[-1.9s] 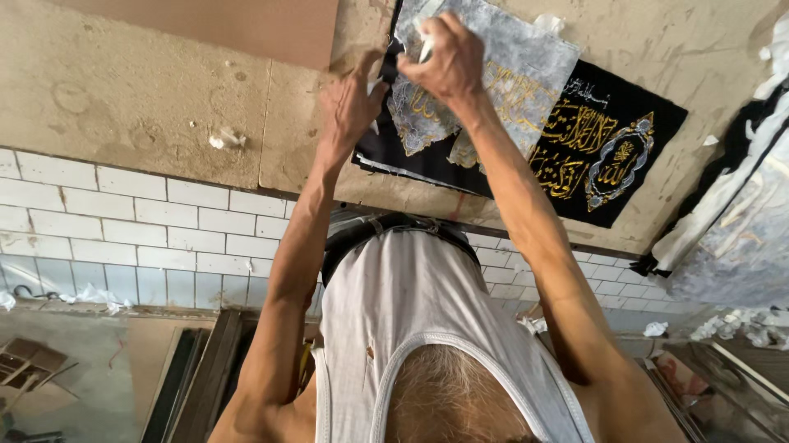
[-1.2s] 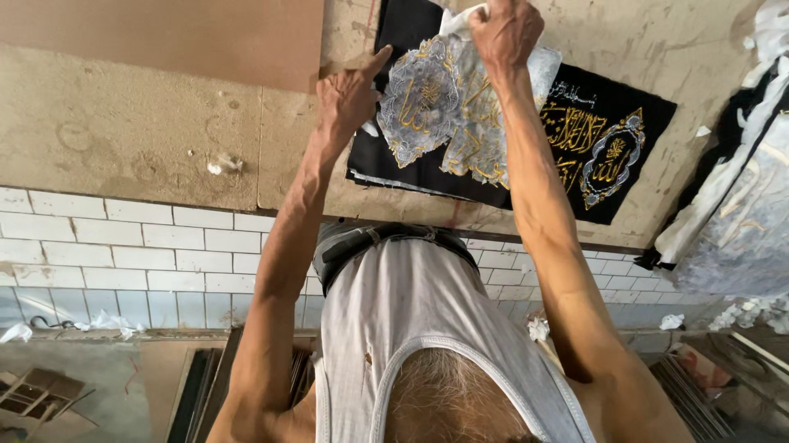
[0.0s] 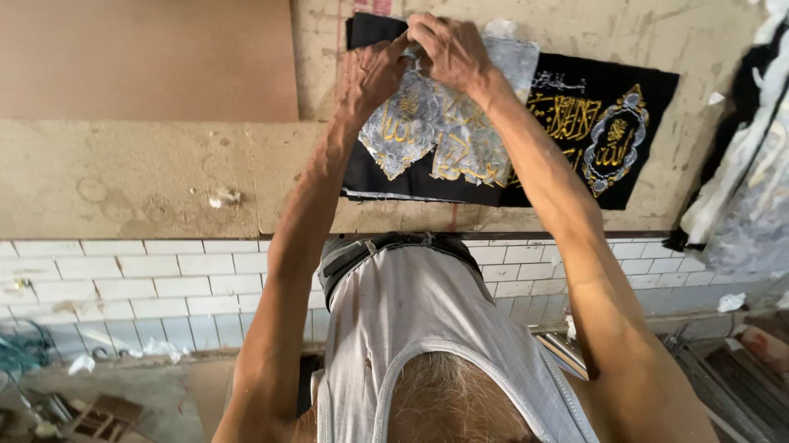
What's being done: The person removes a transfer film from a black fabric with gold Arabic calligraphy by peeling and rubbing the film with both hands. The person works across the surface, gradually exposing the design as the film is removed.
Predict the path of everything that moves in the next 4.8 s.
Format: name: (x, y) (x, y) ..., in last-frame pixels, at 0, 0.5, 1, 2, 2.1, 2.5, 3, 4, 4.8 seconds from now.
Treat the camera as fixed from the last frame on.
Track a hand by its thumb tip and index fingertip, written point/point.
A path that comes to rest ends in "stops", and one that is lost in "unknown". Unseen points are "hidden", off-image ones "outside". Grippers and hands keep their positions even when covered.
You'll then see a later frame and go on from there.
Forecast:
translucent white film sheet: (483, 71) (491, 81) (498, 69) (508, 108) (545, 122) (501, 88) (541, 114) (623, 133) (514, 195)
left hand: (419, 49)/(423, 10) (415, 45)/(416, 14) (420, 55)/(415, 22) (458, 65)/(466, 37) (456, 65)/(465, 36) (461, 61)/(477, 35) (470, 68)/(485, 37) (470, 63)/(485, 31) (529, 192)/(546, 157)
right hand: (403, 36)/(407, 30) (451, 117)/(460, 121) (450, 72)/(464, 88) (516, 66)/(521, 72) (556, 82)/(563, 98) (489, 59)/(464, 26) (525, 69)/(528, 72) (616, 106)/(628, 95) (545, 174)/(528, 152)

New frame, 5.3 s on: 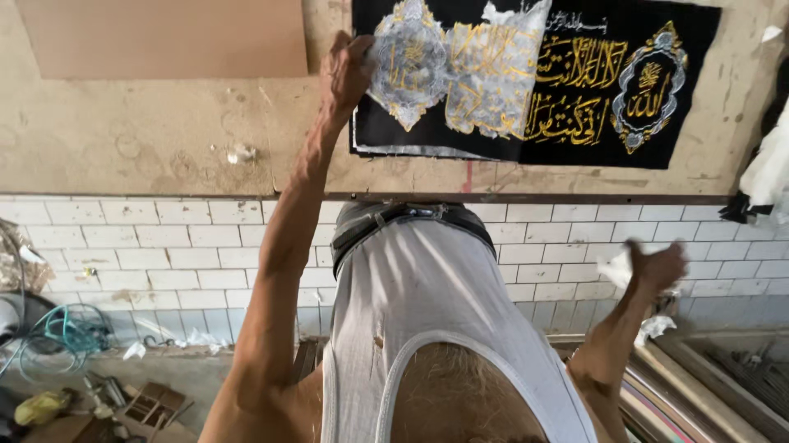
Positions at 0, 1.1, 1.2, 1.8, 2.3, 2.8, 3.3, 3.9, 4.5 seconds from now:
small white film scrap: (370, 55) (370, 87) (379, 109) (587, 213) hidden hidden hidden hidden hidden
torn white film strip: (520, 15) (520, 15) (520, 15) (520, 15) (520, 15) (521, 32) (548, 10) (546, 11) outside
left hand: (370, 56)/(369, 33) (378, 10)/(383, 2) (374, 19)/(385, 7) (507, 201)/(529, 195) (496, 72)/outside (496, 88)/(488, 1) (529, 85)/(528, 5) (539, 91)/(525, 14) (538, 92)/(524, 21)
right hand: (623, 235)/(687, 238) (370, 81)/(372, 84) (376, 107)/(385, 117) (588, 207)/(586, 212) (518, 63)/(529, 42) (515, 22)/(513, 21) (541, 22)/(538, 28) (532, 2)/outside outside/(548, 0)

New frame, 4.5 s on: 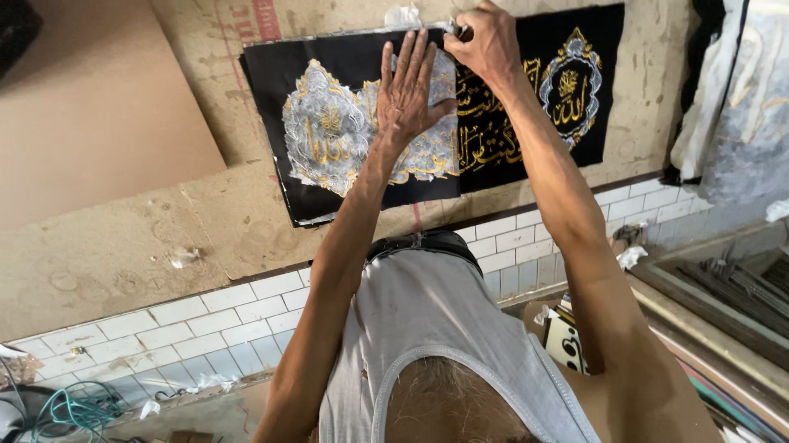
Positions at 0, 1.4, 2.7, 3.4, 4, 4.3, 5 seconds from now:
black fabric panel with gold calligraphy: (362, 126) (362, 126) (364, 142) (372, 141) (372, 137) (377, 132) (555, 122)
torn white film strip: (454, 30) (584, 200) hidden hidden hidden hidden hidden
left hand: (463, 105)/(433, 37) (316, 206)/(294, 174) (298, 173)/(305, 178) (322, 177)/(323, 173) (323, 170)/(318, 157) (320, 168)/(320, 151) (348, 196)/(322, 153)
right hand: (440, 18)/(450, 18) (573, 189)/(581, 182) (334, 179)/(332, 178) (332, 195)/(327, 164) (329, 164)/(329, 161) (322, 149)/(325, 141) (634, 133)/(651, 120)

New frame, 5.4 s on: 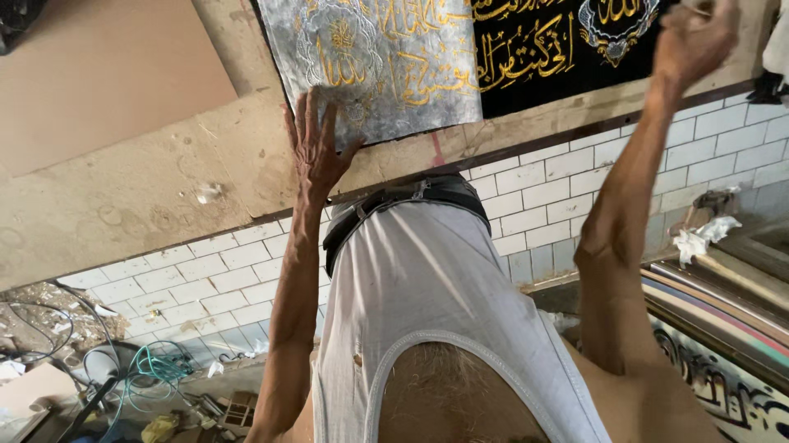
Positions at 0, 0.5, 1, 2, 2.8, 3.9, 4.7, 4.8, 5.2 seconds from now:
translucent white film sheet: (376, 62) (376, 62) (376, 62) (373, 96) (375, 91) (373, 93) (375, 102) stops
left hand: (361, 143)/(332, 101) (374, 121)/(355, 68) (341, 153)/(333, 137) (337, 139)/(338, 136) (340, 144)/(339, 136) (341, 113)/(339, 106) (330, 119)/(329, 114) (333, 120)/(332, 116) (335, 127)/(332, 121)
right hand: (691, 1)/outside (452, 2)/outside (397, 143)/(390, 120) (375, 143)/(371, 126) (374, 137)/(368, 123) (373, 114)/(368, 117) (360, 125)/(362, 120) (363, 117)/(364, 120) (367, 119)/(364, 122)

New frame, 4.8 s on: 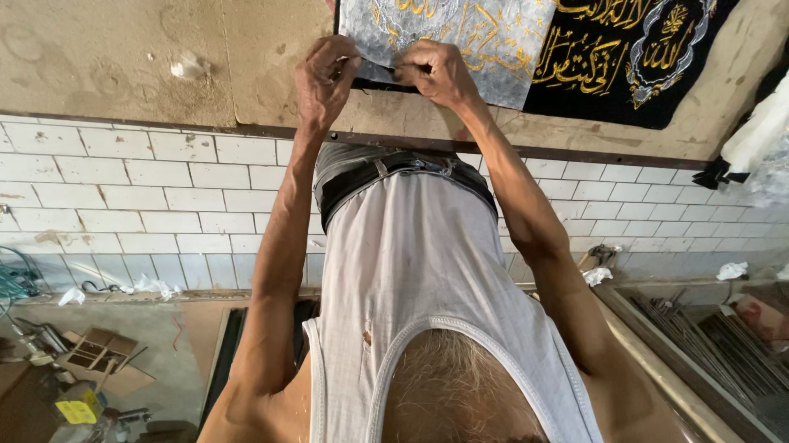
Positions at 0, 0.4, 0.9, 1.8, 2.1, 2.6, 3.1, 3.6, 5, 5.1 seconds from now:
translucent white film sheet: (444, 42) (444, 42) (444, 45) (445, 33) (446, 30) (448, 29) (449, 27) (454, 28) (456, 42) (457, 38)
left hand: (360, 48)/(361, 44) (361, 57)/(361, 49) (371, 61)/(364, 45) (385, 69)/(375, 26) (377, 60)/(366, 9) (374, 52)/outside (363, 39)/outside (361, 41)/(341, 14) (414, 78)/(411, 0) (418, 77)/outside
right hand: (392, 60)/(389, 64) (395, 64)/(390, 65) (394, 66)/(393, 67) (398, 61)/(397, 59) (404, 56)/(406, 57) (370, 44)/(380, 44) (388, 20)/(391, 13) outside/(342, 6) (414, 85)/(428, 60) (406, 98)/(423, 62)

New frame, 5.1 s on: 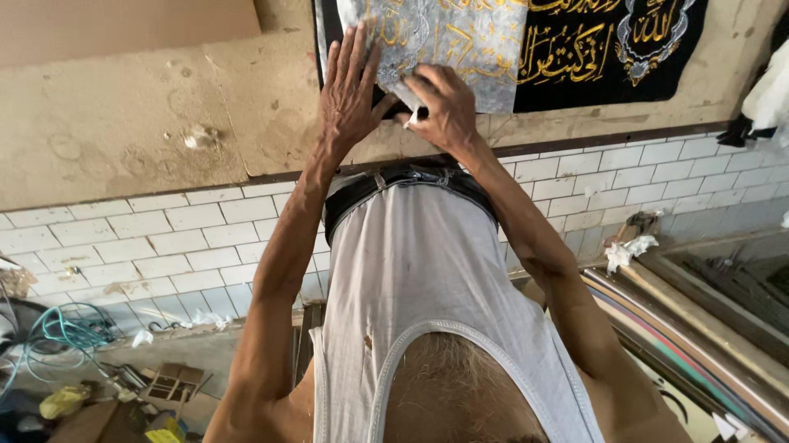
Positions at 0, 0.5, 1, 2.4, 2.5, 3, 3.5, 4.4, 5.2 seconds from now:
translucent white film sheet: (438, 49) (493, 51) (479, 84) (488, 98) (487, 99) (514, 112) (469, 139) (477, 135) (598, 197)
left hand: (407, 94)/(381, 25) (401, 111)/(379, 41) (461, 89)/(475, 25) (487, 69)/(502, 30) (485, 68)/(502, 31) (487, 77)/(506, 33) (495, 73)/(516, 39) (467, 107)/(467, 97) (434, 104)/(449, 89)
right hand: (398, 115)/(408, 80) (509, 11)/(512, 11) (487, 76)/(481, 65) (480, 84)/(485, 79) (476, 88)/(483, 89) (515, 107)/(523, 99) (474, 159)/(472, 157) (476, 132)/(485, 122) (572, 196)/(597, 187)

